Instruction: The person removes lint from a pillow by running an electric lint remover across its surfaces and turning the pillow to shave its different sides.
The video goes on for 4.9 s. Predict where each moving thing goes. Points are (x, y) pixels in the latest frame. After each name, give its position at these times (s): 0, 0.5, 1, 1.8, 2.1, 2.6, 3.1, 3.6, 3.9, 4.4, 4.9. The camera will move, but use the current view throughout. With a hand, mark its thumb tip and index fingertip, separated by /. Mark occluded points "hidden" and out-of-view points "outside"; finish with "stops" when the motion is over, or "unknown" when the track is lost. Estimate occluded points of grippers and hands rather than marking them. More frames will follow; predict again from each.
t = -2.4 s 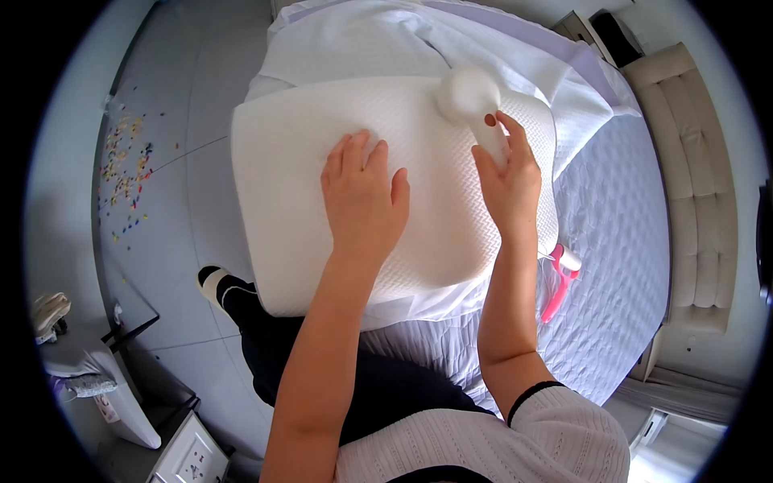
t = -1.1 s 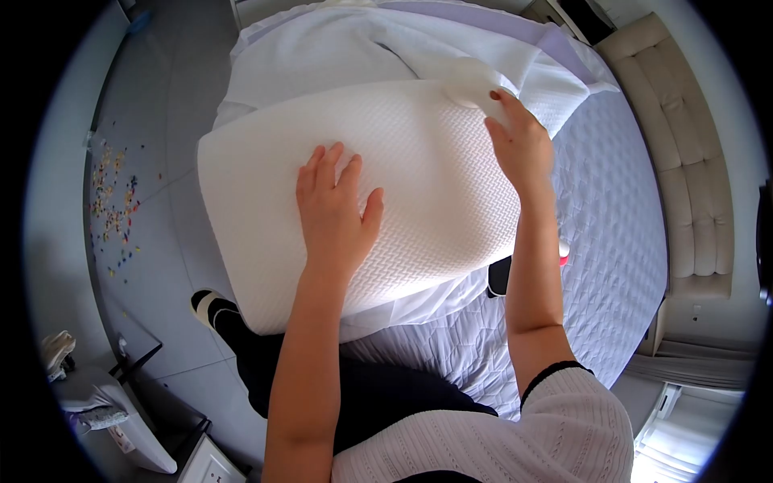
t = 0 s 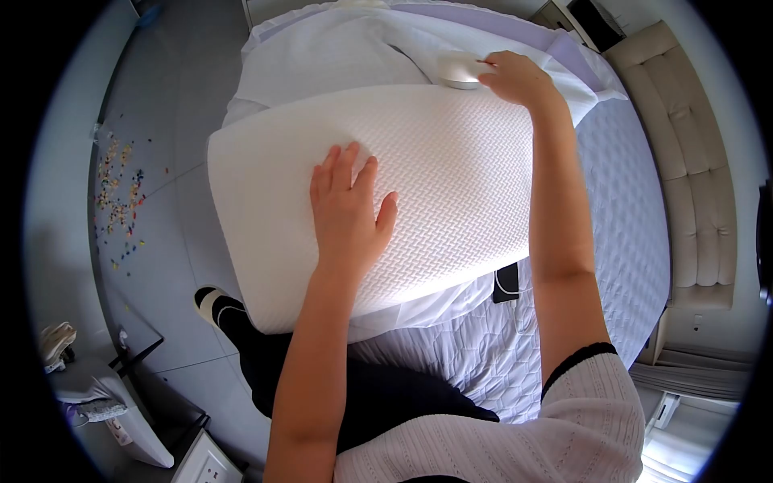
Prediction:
white electric lint remover: (471, 70) (355, 78) (424, 69) (394, 90) (426, 87) (414, 126) (421, 129) (545, 122) (507, 116) (483, 128) (478, 126)
right hand: (483, 77)/(487, 66) (375, 85)/(376, 65) (440, 81)/(441, 62) (424, 115)/(411, 78) (449, 117)/(447, 86) (446, 150)/(441, 117) (464, 136)/(446, 129) (566, 138)/(559, 138) (536, 131)/(527, 127) (514, 144)/(500, 136) (508, 144)/(495, 139)

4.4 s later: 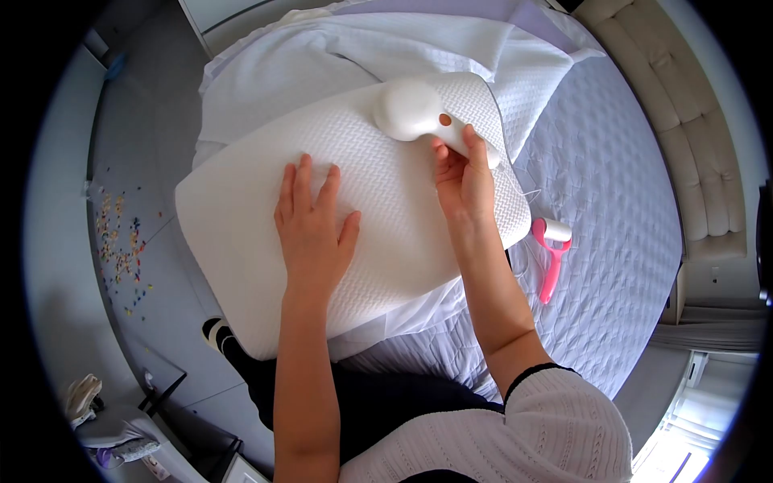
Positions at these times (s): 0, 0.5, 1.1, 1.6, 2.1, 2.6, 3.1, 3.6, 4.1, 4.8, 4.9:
white electric lint remover: (431, 118) (424, 118) (480, 91) (471, 79) (460, 72) (485, 65) (455, 54) (468, 55) (463, 58) (510, 87) (512, 95)
right hand: (468, 128)/(453, 122) (460, 130)/(448, 127) (511, 102)/(502, 99) (503, 76)/(498, 75) (472, 75)/(487, 70) (496, 63)/(509, 63) (464, 40)/(475, 44) (467, 38)/(482, 44) (472, 47)/(489, 51) (530, 100)/(536, 98) (531, 111)/(536, 105)

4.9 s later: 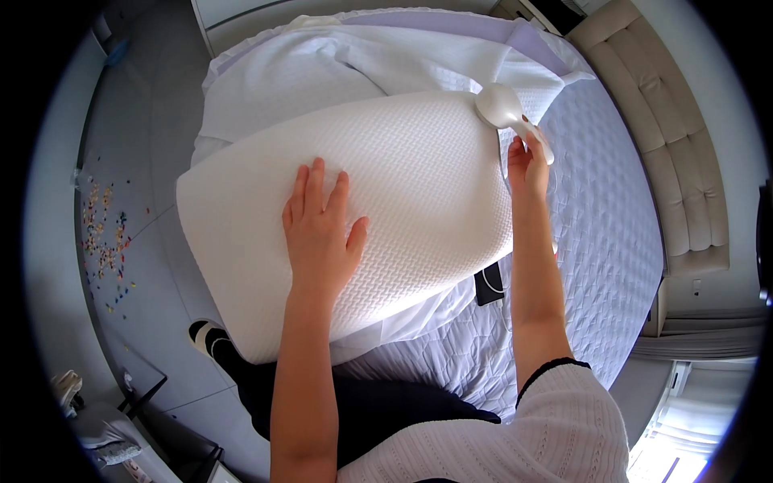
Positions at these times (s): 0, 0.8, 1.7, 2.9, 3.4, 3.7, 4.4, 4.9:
white electric lint remover: (511, 116) (405, 95) (373, 107) (413, 120) (504, 125) (437, 90) (443, 75) (420, 74)
right hand: (528, 132)/(532, 126) (424, 97)/(432, 89) (395, 114)/(411, 107) (433, 141)/(445, 125) (523, 145)/(524, 138) (462, 94)/(469, 90) (447, 58)/(458, 70) (424, 59)/(439, 65)

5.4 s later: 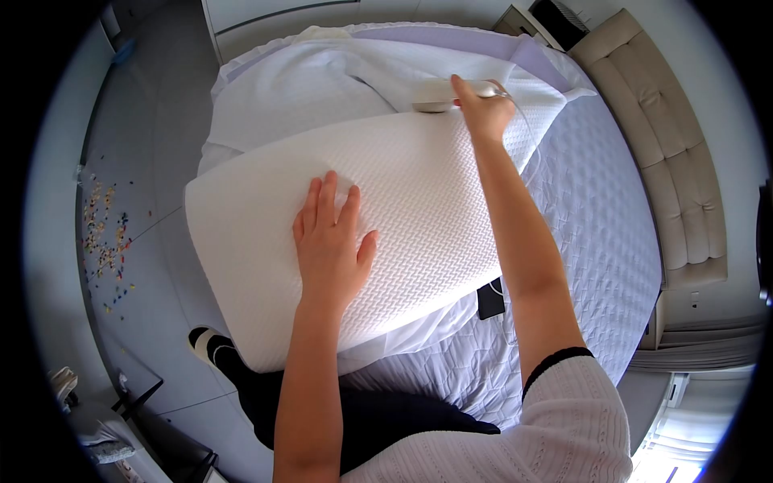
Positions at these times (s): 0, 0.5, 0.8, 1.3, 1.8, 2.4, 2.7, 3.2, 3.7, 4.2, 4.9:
white electric lint remover: (449, 93) (389, 95) (487, 99) (427, 100) (507, 110) (435, 122) (511, 126) (457, 134) (476, 173) (486, 184) (473, 215)
right hand: (454, 80)/(469, 89) (395, 80)/(409, 85) (491, 85)/(502, 94) (448, 85)/(456, 92) (520, 105)/(526, 109) (464, 128)/(466, 119) (531, 138)/(531, 135) (482, 155)/(486, 142) (505, 201)/(505, 188) (516, 224)/(503, 208) (470, 251)/(497, 220)

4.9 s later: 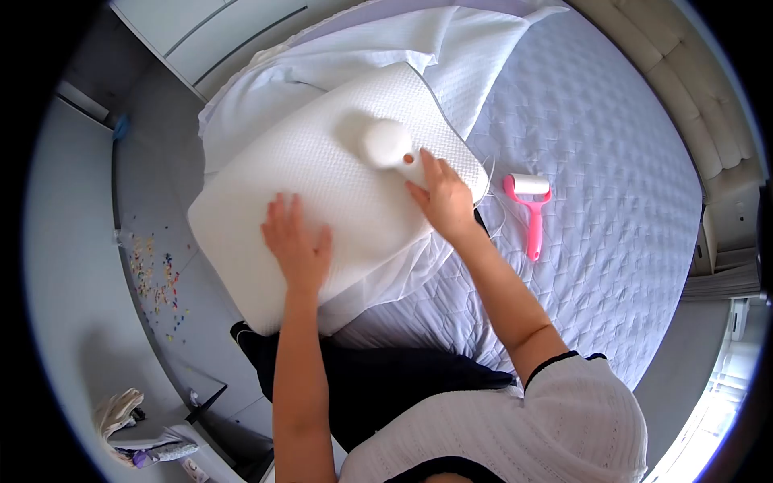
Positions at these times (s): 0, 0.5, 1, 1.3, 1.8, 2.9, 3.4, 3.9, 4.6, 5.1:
white electric lint remover: (401, 153) (462, 133) (456, 68) (556, 102) (573, 138) (545, 167) (432, 264) (556, 181) (475, 240) (595, 139)
white textured pillow: (337, 193) (339, 196) (308, 158) (335, 163) (349, 189) (353, 189) (353, 192) (354, 191) (359, 184) (359, 180)
left hand: (318, 227)/(292, 198) (201, 240)/(212, 238) (173, 270)/(182, 248) (218, 318)/(186, 279) (201, 346)/(171, 310) (191, 344)/(178, 313) stops
right hand: (412, 188)/(427, 151) (467, 158)/(476, 141) (452, 104)/(448, 88) (528, 120)/(524, 112) (549, 150)/(558, 149) (521, 200)/(530, 185) (422, 315)/(455, 266) (525, 226)/(564, 200) (482, 291)/(522, 242) (585, 162)/(593, 152)

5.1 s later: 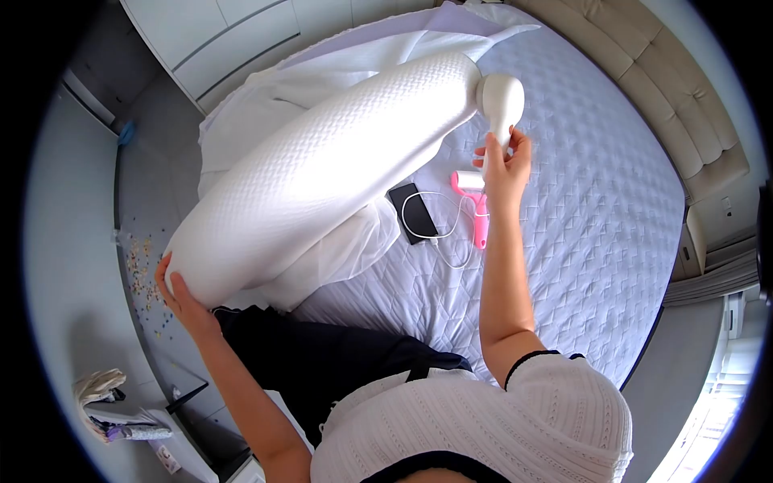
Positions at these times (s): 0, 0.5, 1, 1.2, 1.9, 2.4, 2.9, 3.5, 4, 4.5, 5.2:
white electric lint remover: (500, 115) (473, 115) (499, 61) (482, 46) (496, 57) (275, 135) (442, 61) (362, 99) (370, 122) (415, 129) (344, 175)
white textured pillow: (320, 176) (321, 175) (322, 176) (329, 178) (325, 177) (317, 184) (320, 185) (308, 189) (291, 198) (295, 202) (298, 206)
left hand: (171, 271)/(168, 255) (169, 275)/(168, 257) (201, 288)/(172, 263) (214, 289)/(176, 265) (211, 271)/(176, 256) (209, 269)/(175, 255) (208, 270)/(176, 256) (211, 274)/(177, 260) (248, 260)/(188, 210) (274, 257)/(215, 208) (273, 259)/(213, 214)
right hand: (489, 134)/(503, 129) (470, 145)/(492, 125) (514, 79)/(515, 72) (502, 53)/(506, 56) (514, 74)/(515, 73) (316, 153)/(305, 125) (461, 83)/(460, 58) (393, 128)/(390, 93) (395, 162)/(397, 116) (435, 174)/(438, 126) (388, 198)/(375, 144)

